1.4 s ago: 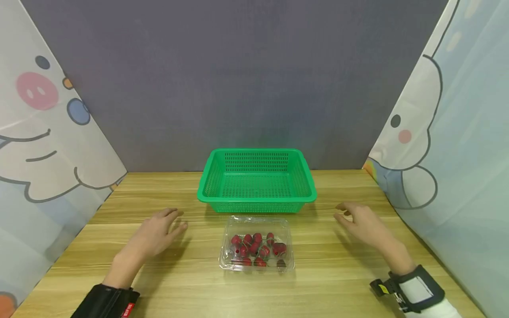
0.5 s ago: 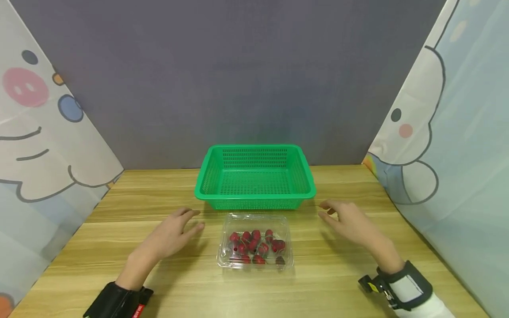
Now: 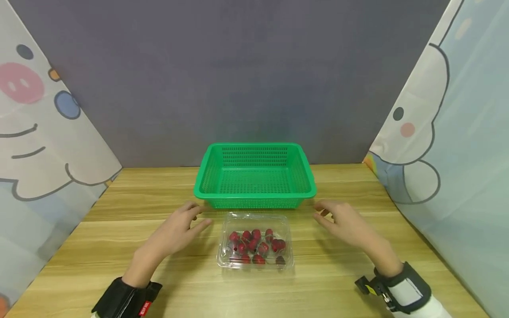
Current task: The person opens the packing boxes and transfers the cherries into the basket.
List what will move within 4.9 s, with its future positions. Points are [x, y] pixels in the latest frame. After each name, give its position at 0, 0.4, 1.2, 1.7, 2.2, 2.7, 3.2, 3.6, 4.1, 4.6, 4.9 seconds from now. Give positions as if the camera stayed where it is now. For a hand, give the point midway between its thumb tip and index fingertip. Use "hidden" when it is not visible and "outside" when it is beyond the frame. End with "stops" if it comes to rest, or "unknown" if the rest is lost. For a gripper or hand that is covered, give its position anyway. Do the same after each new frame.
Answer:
clear plastic clamshell box: [255, 241] [255, 241] [255, 241] [256, 242] [255, 247] [250, 249] [247, 252] [247, 252] [248, 248] stops
left hand: [205, 218] [211, 220] [229, 227] [232, 228] [237, 233] [241, 240] [245, 251] [247, 252] [250, 250] [252, 253] [257, 262]
right hand: [314, 216] [301, 220] [289, 227] [289, 234] [286, 246] [282, 256] [278, 262] [280, 259] [279, 258] [278, 257] [277, 252]

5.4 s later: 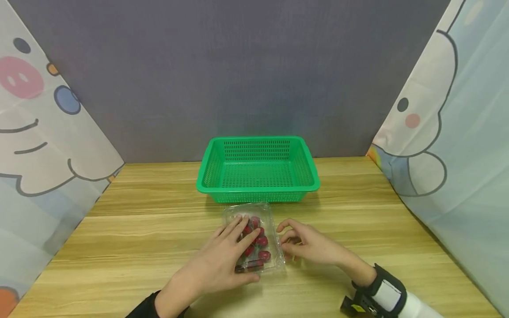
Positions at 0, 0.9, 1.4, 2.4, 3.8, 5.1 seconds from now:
left hand: [260, 258] [260, 258] [261, 258] [263, 261] [270, 272] [269, 265]

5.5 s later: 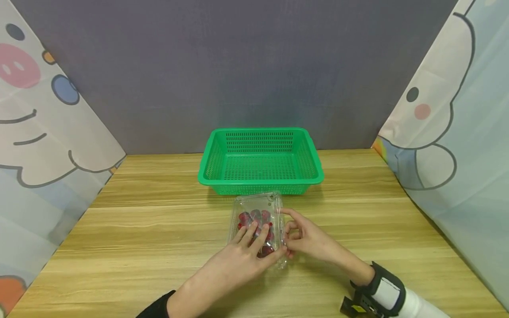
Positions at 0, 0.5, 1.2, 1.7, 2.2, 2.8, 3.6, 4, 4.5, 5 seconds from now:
left hand: [271, 258] [271, 261] [271, 260] [262, 250] [263, 249] [259, 240] [258, 228] [244, 222] [209, 215] [199, 207]

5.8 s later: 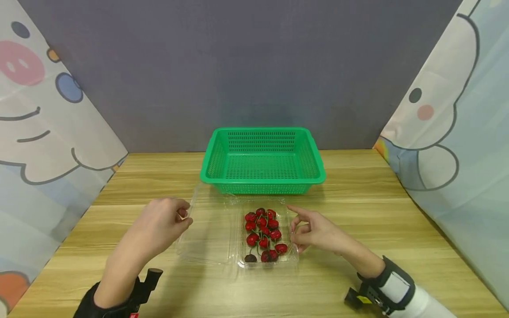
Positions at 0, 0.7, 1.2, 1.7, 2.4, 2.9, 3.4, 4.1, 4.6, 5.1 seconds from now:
pair of red cherries: [268, 249] [268, 249] [268, 249] [268, 249] [268, 249] [268, 249] [270, 248] [270, 241] [272, 234] [279, 221]
left hand: [186, 222] [181, 239] unknown
right hand: [290, 225] [290, 225] [292, 225] [291, 224] [271, 233] [267, 248] [264, 241] [266, 236] [267, 226] [275, 211]

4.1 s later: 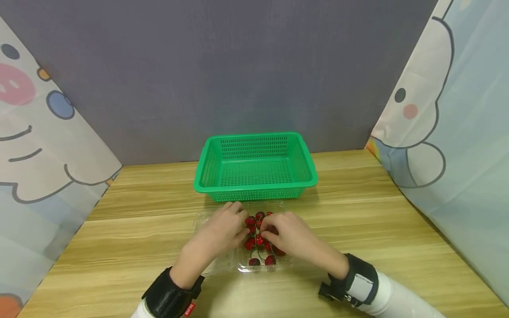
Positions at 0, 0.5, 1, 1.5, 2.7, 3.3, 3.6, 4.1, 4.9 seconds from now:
pair of red cherries: [264, 244] [266, 237] [272, 223] [275, 207] [286, 176] [289, 170] stops
pair of red cherries: [251, 238] [251, 238] [251, 238] [251, 238] hidden hidden [254, 249] [256, 251] [258, 252]
left hand: [245, 230] [244, 234] [242, 243] [251, 241] [255, 248] [253, 249] [255, 250] [254, 251] [259, 249]
right hand: [261, 240] [262, 230] [269, 214] [274, 198] [284, 164] [287, 158] stops

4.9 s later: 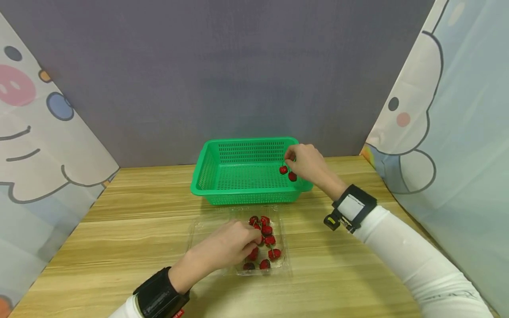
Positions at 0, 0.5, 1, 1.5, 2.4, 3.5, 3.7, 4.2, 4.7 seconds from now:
pair of red cherries: [288, 173] [272, 185] stops
pair of red cherries: [253, 254] [254, 256] [256, 251] [253, 244] [247, 232] [240, 218] [238, 216] [237, 206] [234, 200]
left hand: [255, 251] [257, 249] [257, 247] [253, 240] [246, 226] [238, 215] [236, 211] [233, 200] [228, 192]
right hand: [286, 161] [285, 163] [286, 165] [283, 171] [269, 194] [252, 224] [252, 225] [250, 230] [247, 234]

